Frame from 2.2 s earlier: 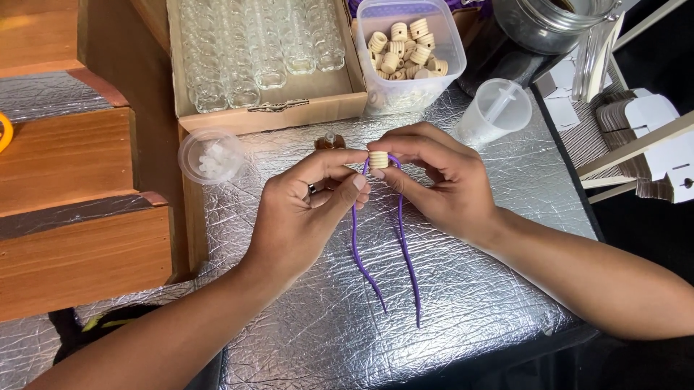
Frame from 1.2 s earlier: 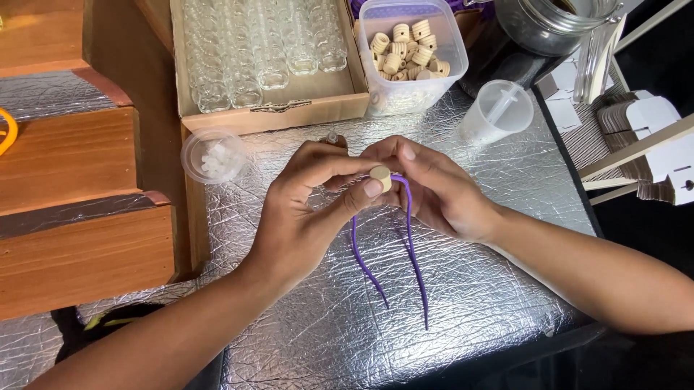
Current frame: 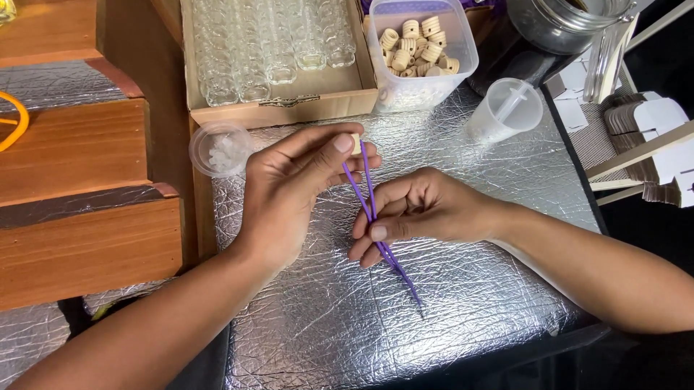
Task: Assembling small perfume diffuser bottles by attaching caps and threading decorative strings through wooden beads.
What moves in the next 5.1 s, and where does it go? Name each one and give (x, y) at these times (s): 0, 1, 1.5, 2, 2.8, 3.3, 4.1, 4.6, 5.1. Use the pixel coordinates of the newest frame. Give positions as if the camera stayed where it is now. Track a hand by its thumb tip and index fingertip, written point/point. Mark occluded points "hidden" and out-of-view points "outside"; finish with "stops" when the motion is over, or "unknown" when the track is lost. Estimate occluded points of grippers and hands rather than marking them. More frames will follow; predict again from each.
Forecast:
ribbed wooden bottle cap: (354, 144) (362, 148) (385, 169) (389, 160) (391, 155) (384, 177) (380, 163) (351, 135) (344, 125)
purple cord: (373, 217) (370, 218) (391, 228) (401, 227) (403, 224) (401, 235) (398, 222) (379, 212) (362, 212)
left hand: (347, 149)/(359, 130) (355, 157)/(349, 140) (373, 180)/(372, 166) (372, 178)/(376, 154) (371, 181)/(377, 151) (379, 184)/(386, 170) (371, 171)/(384, 154) (343, 138)/(340, 135) (334, 129)/(338, 118)
right hand: (377, 239)/(353, 237) (398, 177)/(376, 136) (384, 184)/(383, 155) (391, 174)/(387, 144) (392, 169)/(388, 139) (380, 192)/(377, 160) (394, 162)/(368, 206) (377, 201)/(371, 220) (368, 265)/(347, 274)

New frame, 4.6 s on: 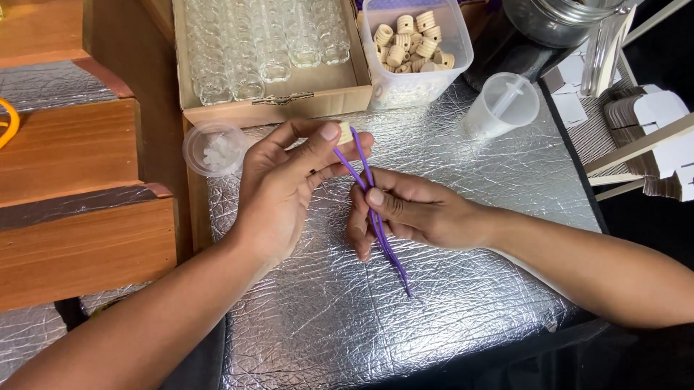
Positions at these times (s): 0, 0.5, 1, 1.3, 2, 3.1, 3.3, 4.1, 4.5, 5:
ribbed wooden bottle cap: (344, 133) (336, 123) (336, 122) (338, 126) (380, 155) (383, 151) (383, 151) (373, 170) (380, 171) (359, 152)
purple cord: (373, 210) (356, 211) (356, 213) (355, 211) (372, 224) (376, 221) (377, 221) (377, 232) (384, 236) (382, 222)
left hand: (335, 137)/(332, 134) (326, 127)/(330, 116) (325, 125)/(330, 114) (328, 131)/(330, 119) (362, 168)/(363, 142) (363, 176)/(368, 141) (361, 174)/(369, 140) (374, 187)/(370, 168) (378, 186)/(376, 158) (356, 160)/(355, 144)
right hand: (371, 199)/(365, 218) (363, 264)/(341, 273) (364, 267)/(334, 276) (371, 250)/(332, 241) (382, 171)/(378, 141) (386, 168)/(384, 137) (386, 167)/(383, 136) (375, 190)/(370, 159) (410, 143)/(359, 159) (374, 190)/(336, 195)

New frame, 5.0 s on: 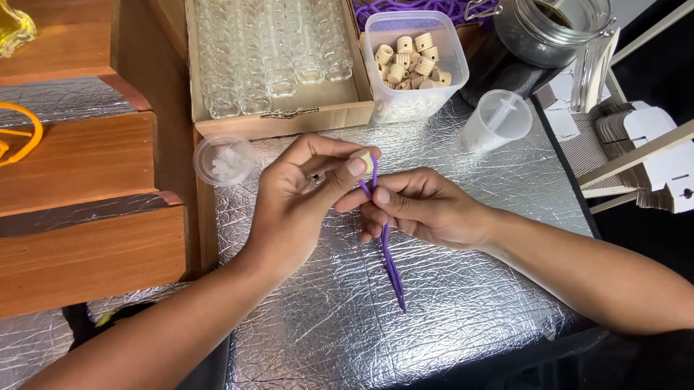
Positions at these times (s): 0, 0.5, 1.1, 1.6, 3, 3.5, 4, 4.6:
ribbed wooden bottle cap: (363, 163) (333, 135) (329, 129) (388, 187) (379, 158) stops
purple cord: (385, 230) (357, 215) (353, 210) (359, 246) (355, 204) (369, 238) (370, 210) (373, 189)
left hand: (360, 171)/(360, 155) (331, 141)/(328, 127) (325, 136)/(322, 121) (386, 205)/(371, 179) (370, 279)/(385, 285) (376, 210)/(381, 200) (364, 190)/(378, 166) (356, 178)/(359, 168)
right hand: (377, 199)/(340, 204) (366, 252)/(337, 243) (368, 266)/(335, 251) (393, 193)/(378, 161) (392, 237)/(369, 232) (398, 267)/(369, 270) (386, 243)/(378, 234) (387, 192)/(385, 184)

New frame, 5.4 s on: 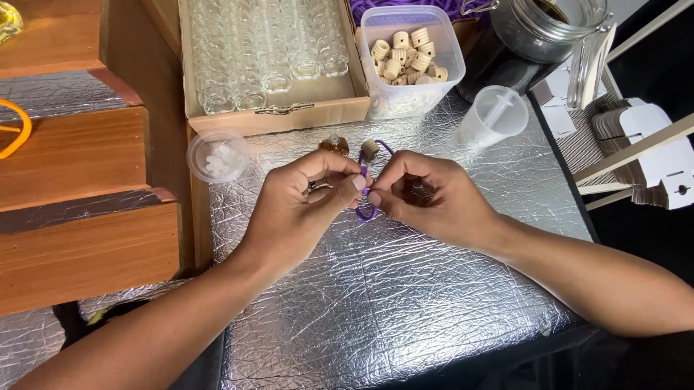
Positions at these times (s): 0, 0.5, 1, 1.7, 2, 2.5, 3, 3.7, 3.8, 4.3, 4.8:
purple cord: (365, 192) (370, 190) (370, 190) (373, 209) (382, 196) (379, 190) (379, 192) (379, 193) (379, 189) (380, 188) (368, 180)
left hand: (364, 187)/(366, 177) (369, 200)/(375, 189) (368, 202)/(373, 188) (373, 208)/(380, 195) (382, 212)/(388, 203) (374, 206)/(378, 202) (375, 207)/(378, 205) (374, 209)/(378, 197) (371, 209)/(376, 193) (368, 207)/(375, 204) (364, 195)/(367, 191)
right hand: (375, 202)/(379, 200) (380, 197)/(377, 176) (381, 195)/(380, 176) (385, 192)/(382, 185) (393, 183)/(389, 174) (405, 173)/(389, 163) (387, 186)/(387, 179) (385, 190)/(383, 182) (389, 185)/(388, 179) (470, 28)/(472, 24) (383, 83)/(385, 98)

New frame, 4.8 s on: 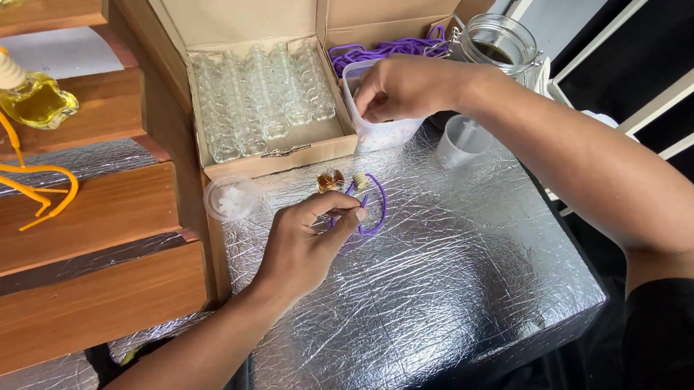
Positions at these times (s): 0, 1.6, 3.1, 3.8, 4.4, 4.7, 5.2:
purple cord: (364, 203) (363, 199) (365, 209) (370, 224) (369, 223) (367, 227) (372, 208)
small round wooden bead: hidden (377, 178) (372, 199) (369, 210) (368, 208) (366, 208) hidden
left hand: (362, 215)/(364, 212) (355, 214)/(364, 220) (360, 219)/(368, 229) (361, 218)/(366, 228) (358, 219)/(366, 216) stops
right hand: (367, 121)/(370, 133) (384, 183)/(373, 173) (375, 206)/(367, 188) (377, 202)/(368, 193) (377, 199)/(373, 200) (373, 205)/(370, 206) (380, 194)/(380, 196)

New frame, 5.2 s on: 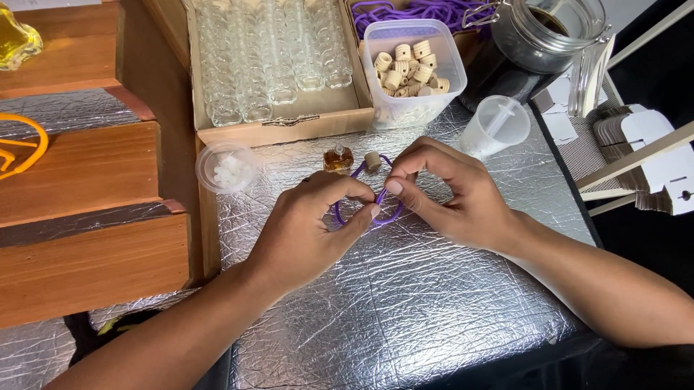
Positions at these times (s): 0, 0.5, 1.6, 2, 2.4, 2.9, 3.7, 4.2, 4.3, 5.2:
ribbed wooden bottle cap: (372, 163) (372, 163) (372, 163) (366, 157) (374, 175) (381, 137) (372, 178) (353, 175) stops
purple cord: (381, 198) (384, 193) (365, 195) (377, 204) (370, 229) (387, 209) (388, 226) (398, 223) (403, 223) (428, 225)
small round wooden bead: hidden hidden hidden (376, 187) (374, 186) (386, 162) (377, 178) (371, 189) (370, 193) (374, 184)
left hand: (368, 213)/(374, 205) (362, 215)/(371, 209) (370, 204)/(380, 213) (383, 218)/(389, 226) (380, 213)/(388, 228) (389, 234)/(392, 253) (376, 208)/(366, 190) (362, 193)/(364, 163) (358, 189)/(366, 164) (352, 183)/(356, 167)
right hand: (391, 182)/(391, 185) (422, 150)/(420, 153) (400, 183)/(410, 213) (387, 187)/(383, 208) (379, 198)/(372, 204) (395, 162)/(387, 177) (383, 196)/(386, 173) (383, 192)/(371, 192) (382, 194)/(372, 194) (383, 194)/(379, 197)

